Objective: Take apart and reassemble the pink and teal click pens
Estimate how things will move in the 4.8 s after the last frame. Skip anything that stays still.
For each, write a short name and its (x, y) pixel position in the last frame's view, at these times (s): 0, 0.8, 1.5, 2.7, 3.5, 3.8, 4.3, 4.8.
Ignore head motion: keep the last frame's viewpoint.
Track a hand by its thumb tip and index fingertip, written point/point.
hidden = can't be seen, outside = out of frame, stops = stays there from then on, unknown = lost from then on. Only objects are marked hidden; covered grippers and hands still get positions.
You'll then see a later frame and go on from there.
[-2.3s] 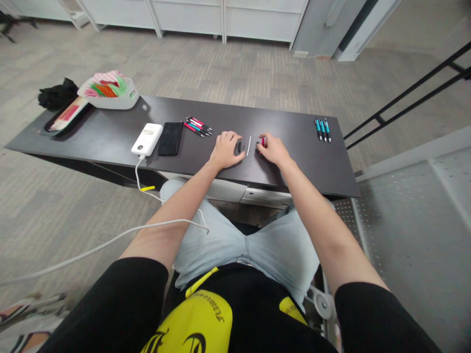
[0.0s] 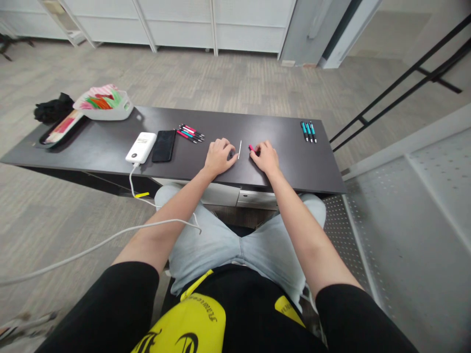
pink click pen barrel: (252, 149) (266, 137) (250, 146) (239, 156) (238, 156) (238, 156) (248, 147) (248, 147)
thin white ink refill: (240, 149) (248, 156) (213, 142) (228, 151) (229, 152) (227, 151) (245, 135) (244, 135)
left hand: (237, 155)/(236, 154) (236, 154)/(238, 154) (228, 144)/(220, 147) (229, 144)/(220, 149) (232, 148)/(223, 151) (235, 150)/(227, 151) (237, 156)/(236, 152) (234, 156)/(238, 158)
right hand: (251, 151)/(253, 153) (261, 134)/(268, 141) (245, 149)/(245, 148) (233, 158)/(232, 159) (233, 158)/(232, 160) (233, 158)/(232, 160) (241, 146)/(245, 147) (241, 147)/(245, 149)

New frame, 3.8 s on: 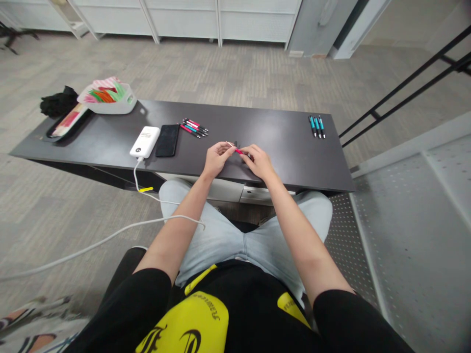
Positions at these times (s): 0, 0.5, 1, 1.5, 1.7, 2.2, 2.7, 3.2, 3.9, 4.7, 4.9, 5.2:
pink click pen barrel: (242, 152) (253, 143) (253, 143) (251, 145) (248, 149) (245, 151) (245, 151) (244, 151) (249, 146) stops
thin white ink refill: (233, 147) (250, 131) (249, 131) (244, 134) (238, 141) (234, 144) (234, 145) (235, 146) (243, 135) stops
left hand: (240, 146)/(231, 147) (242, 152)/(241, 148) (239, 152)/(242, 154) (233, 141)/(233, 142) (228, 133)/(224, 137) (228, 134)/(219, 136) (232, 136)/(222, 138) (238, 145)/(228, 141) (237, 152)/(239, 145) (234, 155)/(238, 148) (234, 155)/(237, 150) (234, 154)/(237, 152)
right hand: (237, 154)/(236, 156) (246, 142)/(250, 143) (246, 143)/(250, 145) (244, 146)/(247, 148) (242, 151)/(244, 152) (242, 154)/(241, 154) (239, 154)/(242, 155) (240, 154)/(241, 155) (242, 147)/(246, 149) stops

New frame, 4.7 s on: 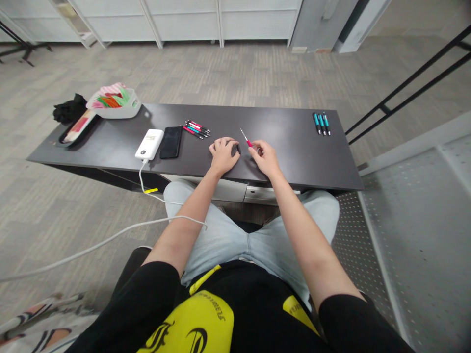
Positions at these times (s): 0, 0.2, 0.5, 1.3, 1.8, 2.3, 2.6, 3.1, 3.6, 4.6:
thin white ink refill: (244, 135) (244, 136) (244, 136) (240, 141) (240, 142) (240, 143) stops
black pen grip section: (238, 148) (240, 151) (242, 151) (228, 138) (228, 138) (230, 140) (234, 143) (227, 141) (227, 140) (231, 142)
left hand: (236, 155)/(240, 148) (236, 155)/(239, 150) (237, 154)/(239, 152) (227, 135)/(219, 136) (228, 134)/(220, 136) (231, 136)/(222, 137) (234, 139)/(225, 140) (226, 136)/(219, 138) (226, 135)/(219, 137) (231, 138)/(223, 139)

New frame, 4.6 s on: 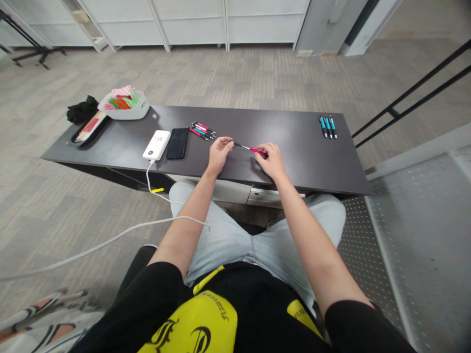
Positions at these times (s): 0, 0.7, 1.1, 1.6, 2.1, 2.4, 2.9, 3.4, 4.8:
black pen grip section: (237, 144) (244, 147) (246, 149) (245, 149) (245, 148) (245, 148) (244, 149) (244, 149) (245, 144)
left hand: (237, 140)/(229, 141) (245, 146)/(237, 146) (245, 148)/(238, 148) (244, 148)/(238, 148) (244, 147)/(238, 148) (245, 147)/(238, 147) (245, 147)/(238, 147) (245, 147)/(238, 147) (237, 143)/(237, 144)

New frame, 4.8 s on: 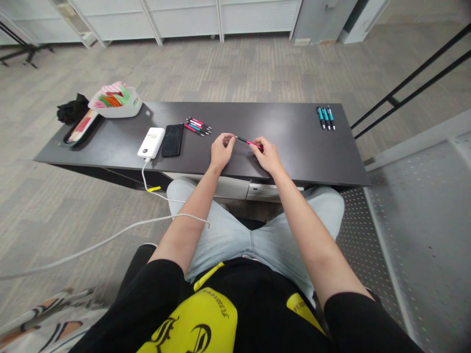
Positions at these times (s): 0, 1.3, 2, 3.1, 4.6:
pink click pen barrel: (254, 144) (253, 147) (254, 148) (253, 149) (277, 134)
black pen grip section: (242, 139) (242, 144) (243, 145) (242, 147) (268, 145)
left hand: (233, 138)/(234, 139) (241, 140)/(235, 143) (242, 140)/(236, 144) (241, 140)/(234, 150) (244, 148)/(240, 150)
right hand: (248, 145)/(252, 147) (245, 144)/(250, 151) (244, 149)/(248, 153) (246, 147)/(245, 151) (274, 129)/(281, 124)

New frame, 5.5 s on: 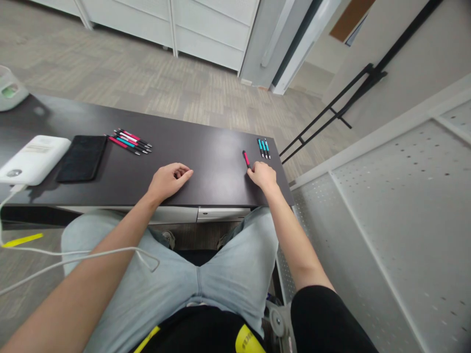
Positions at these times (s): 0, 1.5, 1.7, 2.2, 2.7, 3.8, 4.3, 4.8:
pink click pen barrel: (246, 158) (258, 144) stops
black pen grip section: (249, 168) (259, 152) stops
white click pen: (131, 139) (131, 139) (131, 139) (131, 139) (131, 139) (131, 139) (151, 138) (153, 141)

